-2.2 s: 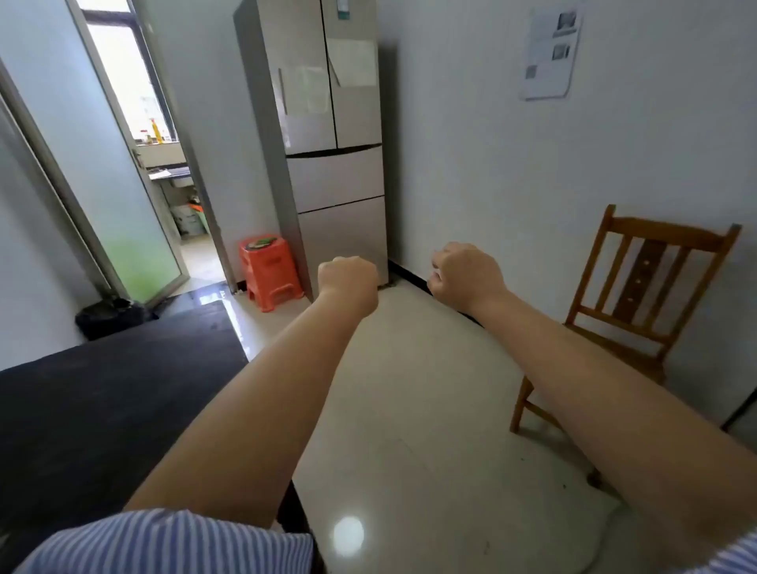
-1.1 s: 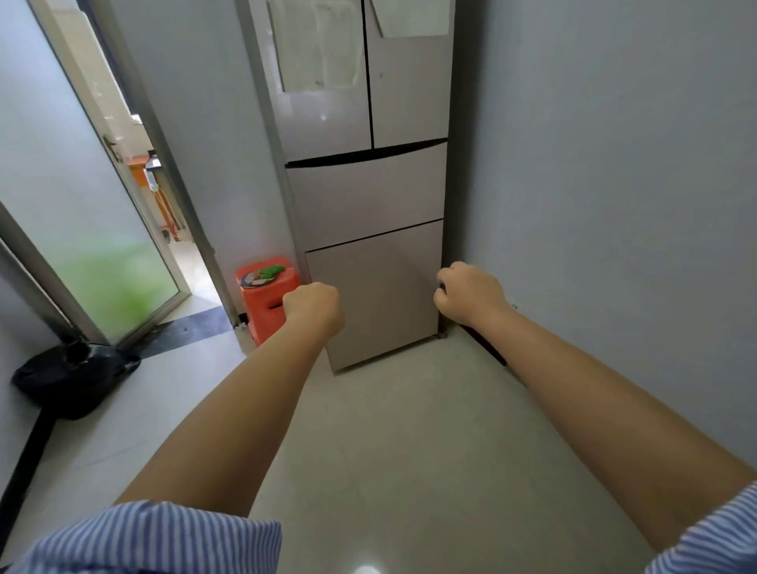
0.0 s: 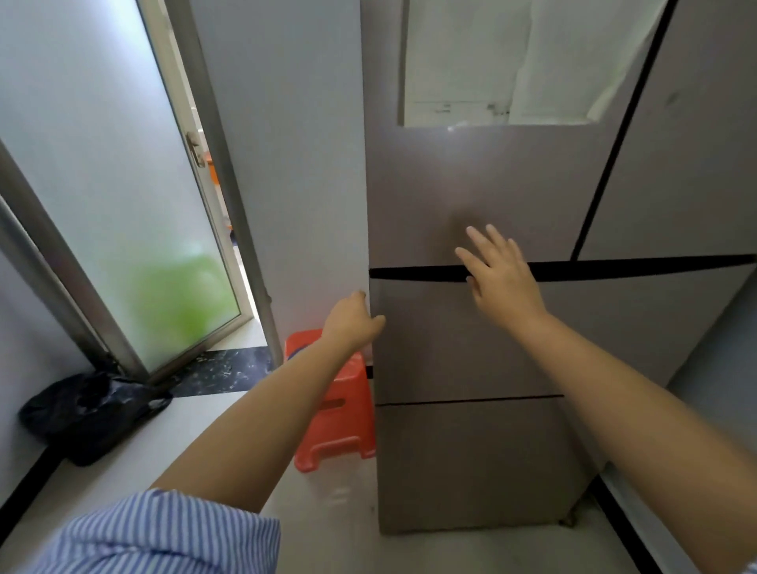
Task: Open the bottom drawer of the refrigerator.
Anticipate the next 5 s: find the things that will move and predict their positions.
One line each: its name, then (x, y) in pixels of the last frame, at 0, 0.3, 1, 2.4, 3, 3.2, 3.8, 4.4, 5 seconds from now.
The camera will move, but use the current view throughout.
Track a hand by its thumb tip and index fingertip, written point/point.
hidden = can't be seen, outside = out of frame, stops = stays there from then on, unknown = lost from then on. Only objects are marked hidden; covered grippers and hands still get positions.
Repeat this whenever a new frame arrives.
grey refrigerator compartment door with white lining: (538, 335) (518, 336) (537, 368) outside outside (698, 375) stops
left hand: (379, 316)/(360, 298) (381, 292)/(374, 279) (385, 381)/(391, 356) outside outside outside (470, 409)/(460, 389) (445, 323)/(455, 322) (447, 307)/(441, 304)
right hand: (482, 298)/(468, 268) (462, 274)/(445, 241) (465, 292)/(454, 286) outside outside outside (592, 389)/(580, 385) (506, 301)/(503, 305) (509, 311)/(507, 300)

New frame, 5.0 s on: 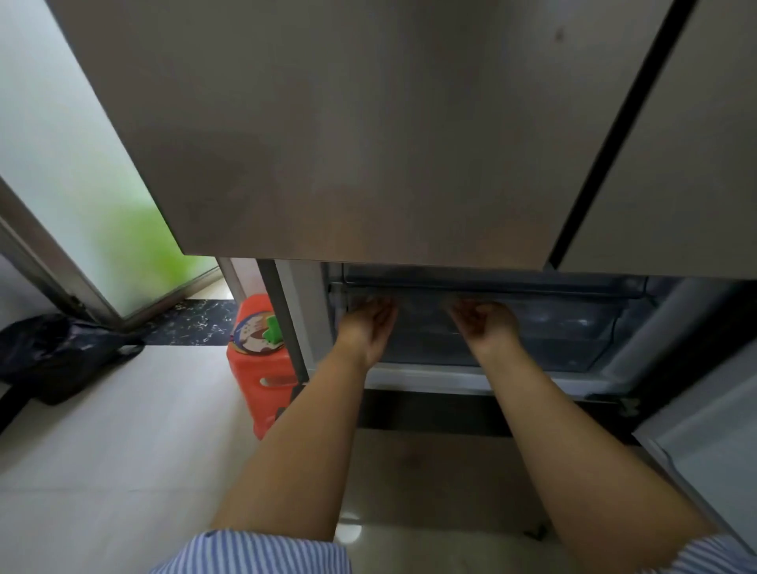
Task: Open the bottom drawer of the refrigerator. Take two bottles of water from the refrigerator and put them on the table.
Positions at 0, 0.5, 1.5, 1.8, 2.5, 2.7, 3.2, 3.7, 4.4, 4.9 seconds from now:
clear plastic refrigerator drawer: (485, 329) (503, 380) (513, 444) (513, 444) (513, 444) (513, 444) (513, 444) (513, 444) (513, 444) hidden
water bottle with red and white label: hidden hidden (371, 420) (371, 420) (371, 420) (373, 417) (372, 427) (336, 443) hidden hidden
water bottle with red and white label: hidden hidden (428, 423) (428, 423) (428, 423) (429, 416) (437, 411) (455, 467) hidden hidden
left hand: (375, 306)/(375, 297) (369, 392)/(387, 395) outside (320, 505)/(328, 497) (380, 380)/(364, 354) (377, 354)/(375, 348) (424, 346)/(398, 336) (352, 321)/(336, 318) unknown
right hand: (469, 318)/(465, 305) (495, 406)/(507, 403) outside (482, 498)/(474, 531) (412, 329)/(417, 345) (400, 338)/(416, 338) (439, 314)/(443, 322) (460, 343)/(493, 347) unknown

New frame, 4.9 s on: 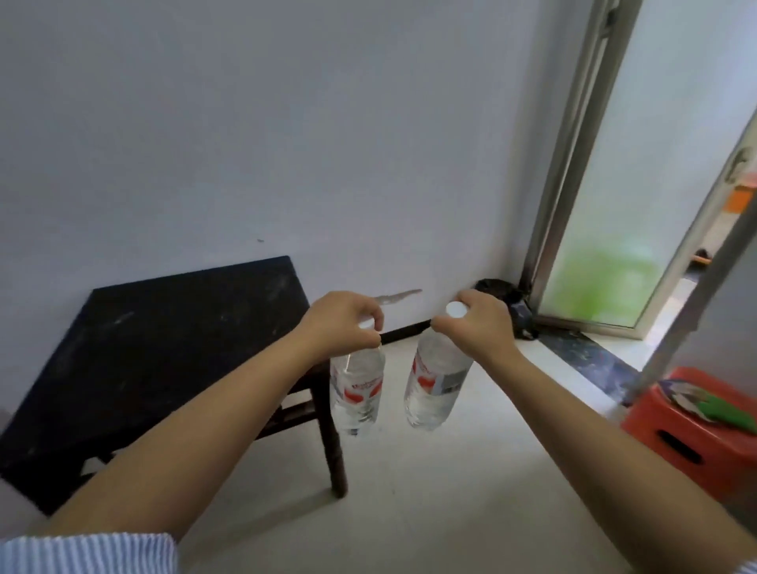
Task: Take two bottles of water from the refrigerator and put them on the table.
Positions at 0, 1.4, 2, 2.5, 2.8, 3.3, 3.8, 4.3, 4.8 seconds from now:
water bottle with red and white label: (357, 381) (181, 237) (232, 238) (247, 240) (248, 241) (248, 242) (248, 242) (248, 242) hidden
water bottle with red and white label: (436, 373) (233, 231) (254, 229) (260, 232) (259, 232) (259, 232) (259, 232) (259, 232) hidden
left hand: (382, 332)/(387, 329) (188, 205)/(187, 202) (232, 216)/(232, 215) (244, 218)/(247, 217) (246, 219)/(247, 214) (239, 215)/(238, 212) (246, 209)/(253, 209) (337, 255)/(350, 256) (579, 420)/(572, 419)
right hand: (432, 315)/(444, 316) (223, 207)/(233, 207) (249, 215)/(253, 214) (256, 217)/(256, 214) (255, 217)/(253, 211) (256, 216)/(257, 203) (271, 201)/(273, 198) (369, 267)/(379, 263) (746, 543)/(747, 512)

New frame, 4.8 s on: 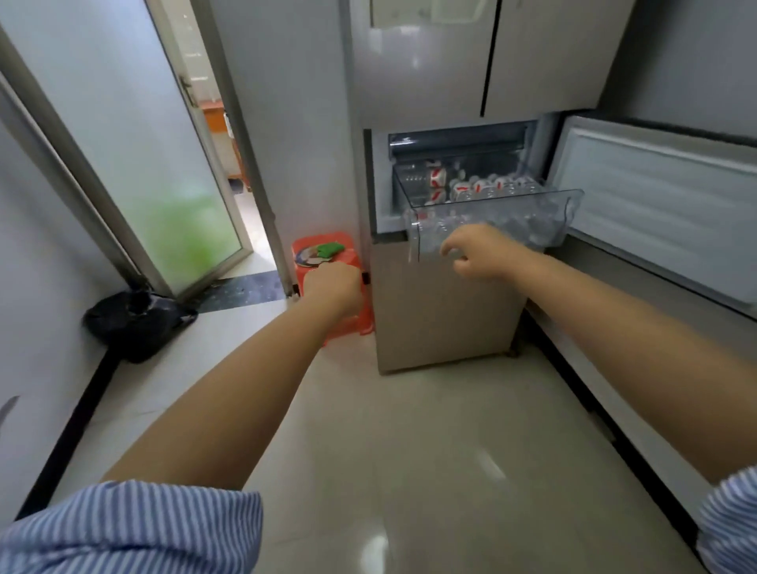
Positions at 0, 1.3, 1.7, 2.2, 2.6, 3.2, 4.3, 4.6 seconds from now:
water bottle with red and white label: hidden (471, 196) (469, 206) (461, 201) (463, 178) (418, 176) hidden hidden
water bottle with red and white label: hidden (491, 191) (491, 205) (488, 191) (493, 169) (452, 150) outside hidden
left hand: (353, 292)/(347, 298) (466, 187)/(458, 194) (464, 179)/(461, 189) (449, 174)/(451, 179) (450, 148)/(449, 152) (412, 126)/(386, 130) unknown
right hand: (456, 259)/(438, 250) (487, 170)/(486, 177) (470, 175)/(475, 181) (464, 164)/(467, 163) (478, 144)/(480, 142) (433, 115)/(427, 109) unknown

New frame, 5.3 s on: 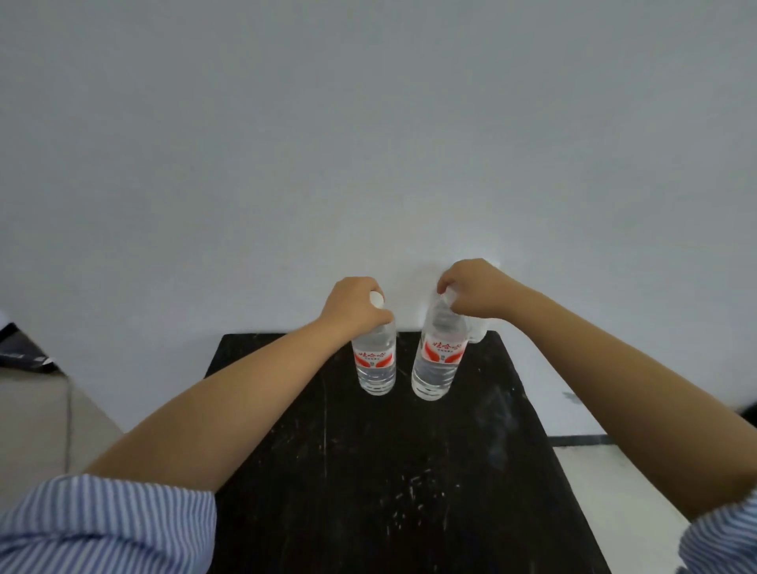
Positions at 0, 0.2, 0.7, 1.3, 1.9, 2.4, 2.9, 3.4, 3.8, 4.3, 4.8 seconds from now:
water bottle with red and white label: (375, 349) (386, 314) (396, 303) (401, 298) stops
water bottle with red and white label: (441, 347) (426, 314) (424, 303) (426, 299) stops
left hand: (387, 311)/(380, 299) (396, 282)/(389, 271) (403, 277)/(398, 268) (413, 273)/(405, 262) (393, 264)/(389, 255) (428, 255)/(426, 244) outside unknown
right hand: (454, 298)/(435, 290) (436, 281)/(421, 271) (429, 277)/(415, 272) (433, 271)/(419, 263) (446, 258)/(430, 234) (546, 255)/(528, 232) unknown

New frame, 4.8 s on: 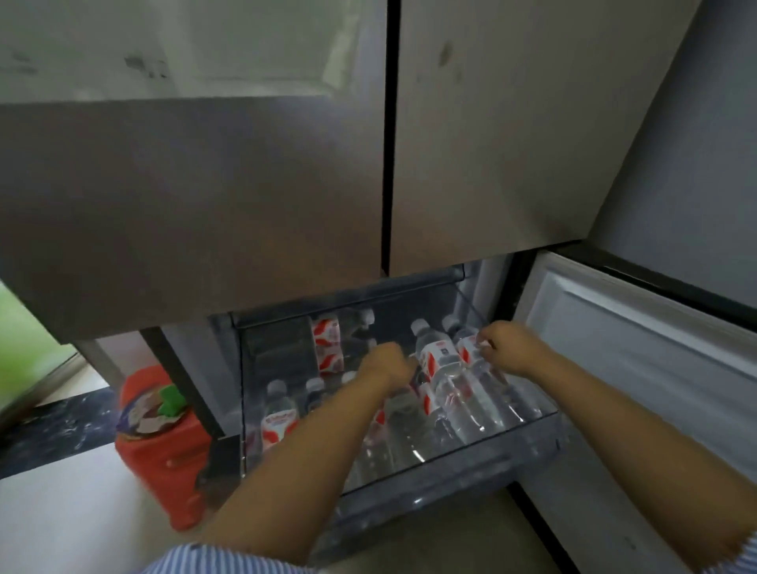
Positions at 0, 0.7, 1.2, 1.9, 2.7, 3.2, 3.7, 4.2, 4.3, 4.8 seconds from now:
water bottle with red and white label: (450, 376) (433, 399) (413, 399) (334, 436) hidden hidden hidden hidden hidden hidden
water bottle with red and white label: (485, 370) (485, 376) (456, 387) (424, 404) hidden hidden hidden hidden hidden hidden
left hand: (415, 355)/(399, 365) (385, 347)/(382, 357) (363, 347)/(363, 363) (311, 318)/(282, 317) unknown
right hand: (483, 346)/(479, 344) (448, 326)/(454, 315) (406, 353)/(407, 335) (389, 342)/(372, 327) unknown

